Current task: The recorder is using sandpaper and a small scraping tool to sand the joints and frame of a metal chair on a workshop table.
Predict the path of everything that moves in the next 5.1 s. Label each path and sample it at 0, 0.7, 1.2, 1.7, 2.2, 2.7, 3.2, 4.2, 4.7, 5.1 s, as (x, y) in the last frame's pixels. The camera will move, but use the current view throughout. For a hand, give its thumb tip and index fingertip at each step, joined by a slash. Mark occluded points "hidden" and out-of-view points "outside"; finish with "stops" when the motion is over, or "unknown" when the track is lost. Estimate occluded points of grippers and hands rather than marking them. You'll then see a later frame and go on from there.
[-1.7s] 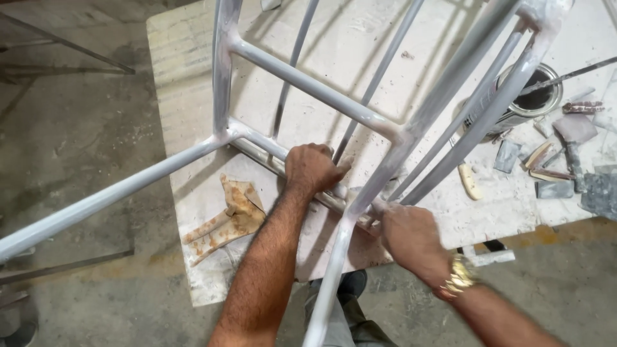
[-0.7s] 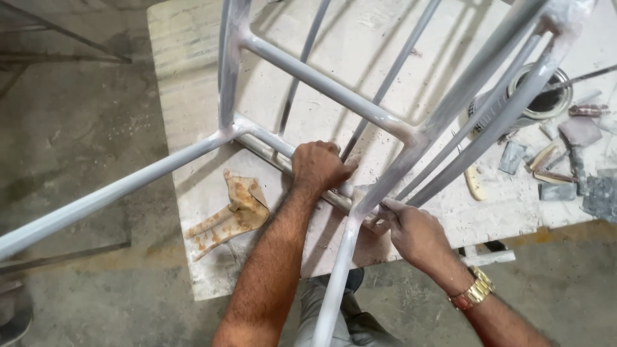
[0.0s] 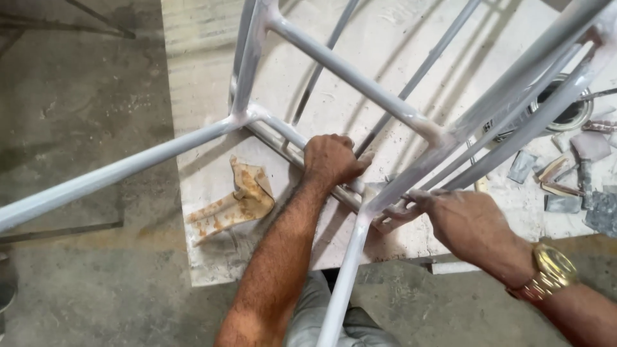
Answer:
small scraping tool with sandpaper: (411, 197) (407, 218) (396, 207) (400, 212) (396, 207) (400, 214) (400, 207) (403, 209) (397, 201) (396, 207)
right hand: (443, 204)/(414, 199) (430, 244)/(407, 207) (403, 228)/(391, 207) (402, 243)/(400, 213) (398, 228)/(391, 202) (397, 239)/(395, 210) (406, 234)/(404, 202) (413, 228)/(414, 209) (395, 220)/(393, 200) (395, 229)/(393, 201)

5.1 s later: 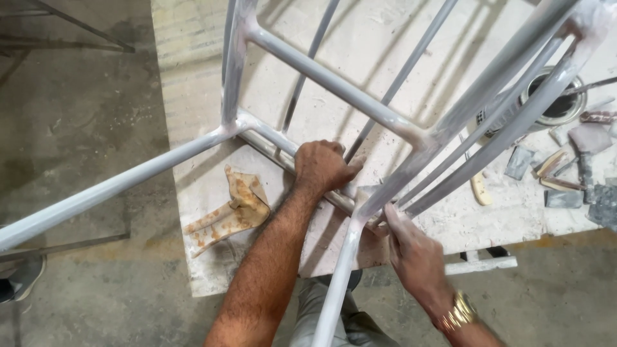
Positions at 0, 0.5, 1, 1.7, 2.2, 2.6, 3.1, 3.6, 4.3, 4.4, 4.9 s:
small scraping tool with sandpaper: (389, 209) (389, 200) (390, 208) (392, 213) (396, 217) (392, 209) (387, 208) (398, 210) (417, 229) (432, 228) (495, 191)
left hand: (364, 162)/(338, 158) (365, 159)/(338, 162) (365, 160)/(337, 160) (363, 159)/(337, 157) (364, 158)/(337, 155) (365, 161)/(338, 153) (364, 158)/(336, 166) (365, 161)/(335, 162) (360, 166)/(339, 147) (377, 193)/(363, 167) (488, 203)/(518, 146)
right hand: (388, 231)/(386, 203) (387, 214)/(385, 195) (386, 226)/(385, 200) (397, 239)/(394, 211) (404, 243)/(394, 215) (400, 219)/(392, 207) (401, 210)/(409, 215) (419, 227)/(391, 203) (420, 247)/(410, 222) (441, 241)/(435, 225) (503, 215)/(487, 216)

